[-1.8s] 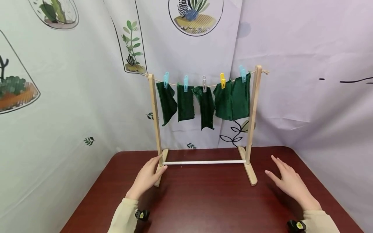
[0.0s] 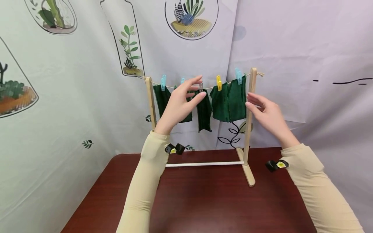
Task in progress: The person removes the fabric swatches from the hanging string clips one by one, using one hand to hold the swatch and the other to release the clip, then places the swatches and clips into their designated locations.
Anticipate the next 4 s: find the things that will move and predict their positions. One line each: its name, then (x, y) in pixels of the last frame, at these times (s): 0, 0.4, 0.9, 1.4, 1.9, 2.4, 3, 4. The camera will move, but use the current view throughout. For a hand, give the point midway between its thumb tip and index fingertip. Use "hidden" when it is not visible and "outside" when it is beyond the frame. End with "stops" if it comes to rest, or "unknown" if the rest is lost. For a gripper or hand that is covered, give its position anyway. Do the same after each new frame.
left hand: (202, 84) (217, 70) (236, 66) (238, 68) (238, 69) (239, 69) (240, 72) (238, 67)
right hand: (246, 97) (244, 93) (242, 91) (242, 88) (242, 87) (243, 83) (244, 82) (243, 85)

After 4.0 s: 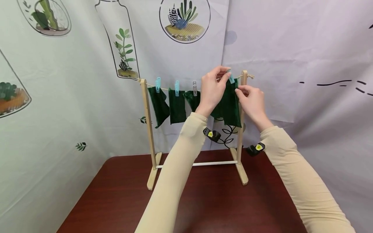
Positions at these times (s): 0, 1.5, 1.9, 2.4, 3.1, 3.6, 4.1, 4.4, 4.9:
light blue clothespin: (231, 78) (176, 85) (147, 91) (133, 109) (132, 140) (132, 153) (135, 163) (135, 166) (138, 170)
green fabric swatch: (232, 105) (251, 114) (261, 116) (265, 129) (268, 152) (266, 161) (261, 166) (258, 167) (254, 169)
left hand: (229, 69) (174, 79) (143, 87) (129, 106) (127, 138) (127, 150) (131, 162) (131, 165) (134, 168)
right hand: (235, 87) (257, 95) (268, 97) (272, 112) (272, 136) (269, 146) (262, 151) (258, 152) (254, 154)

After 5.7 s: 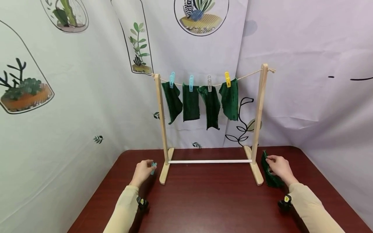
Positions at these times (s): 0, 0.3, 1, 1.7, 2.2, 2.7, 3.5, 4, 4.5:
left hand: (150, 165) (150, 166) (152, 167) (154, 168) (154, 169) (154, 169) (151, 164) (151, 152) (151, 135)
right hand: (267, 160) (267, 162) (262, 162) (261, 161) (261, 161) (261, 161) (266, 156) (269, 146) (272, 130)

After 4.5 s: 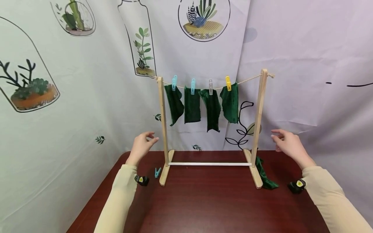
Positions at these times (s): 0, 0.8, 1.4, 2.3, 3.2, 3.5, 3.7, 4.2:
left hand: (153, 136) (162, 110) (188, 94) (224, 79) (230, 79) (230, 80) stops
right hand: (271, 134) (266, 115) (254, 104) (243, 98) (236, 92) stops

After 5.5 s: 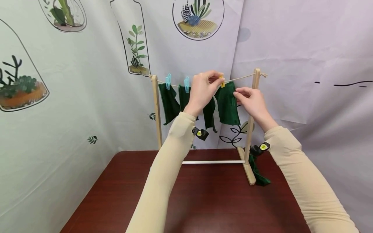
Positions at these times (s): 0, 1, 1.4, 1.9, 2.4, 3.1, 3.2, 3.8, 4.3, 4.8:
yellow clothespin: (222, 82) (212, 85) (196, 89) (173, 94) (146, 107) (130, 135) (130, 138) (130, 153) (130, 160) (132, 165)
green fabric swatch: (227, 104) (244, 123) (249, 127) (258, 134) (272, 139) (278, 151) (279, 153) (277, 163) (275, 166) (274, 168)
left hand: (223, 76) (213, 81) (195, 85) (172, 90) (144, 104) (127, 131) (126, 134) (127, 149) (127, 157) (129, 162)
right hand: (232, 91) (243, 109) (250, 114) (261, 120) (273, 125) (278, 139) (278, 140) (276, 150) (275, 155) (273, 156)

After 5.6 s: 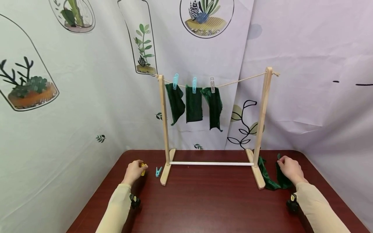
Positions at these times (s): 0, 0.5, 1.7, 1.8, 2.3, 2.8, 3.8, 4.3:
right hand: (280, 164) (278, 168) (287, 180) (286, 180) (285, 176) stops

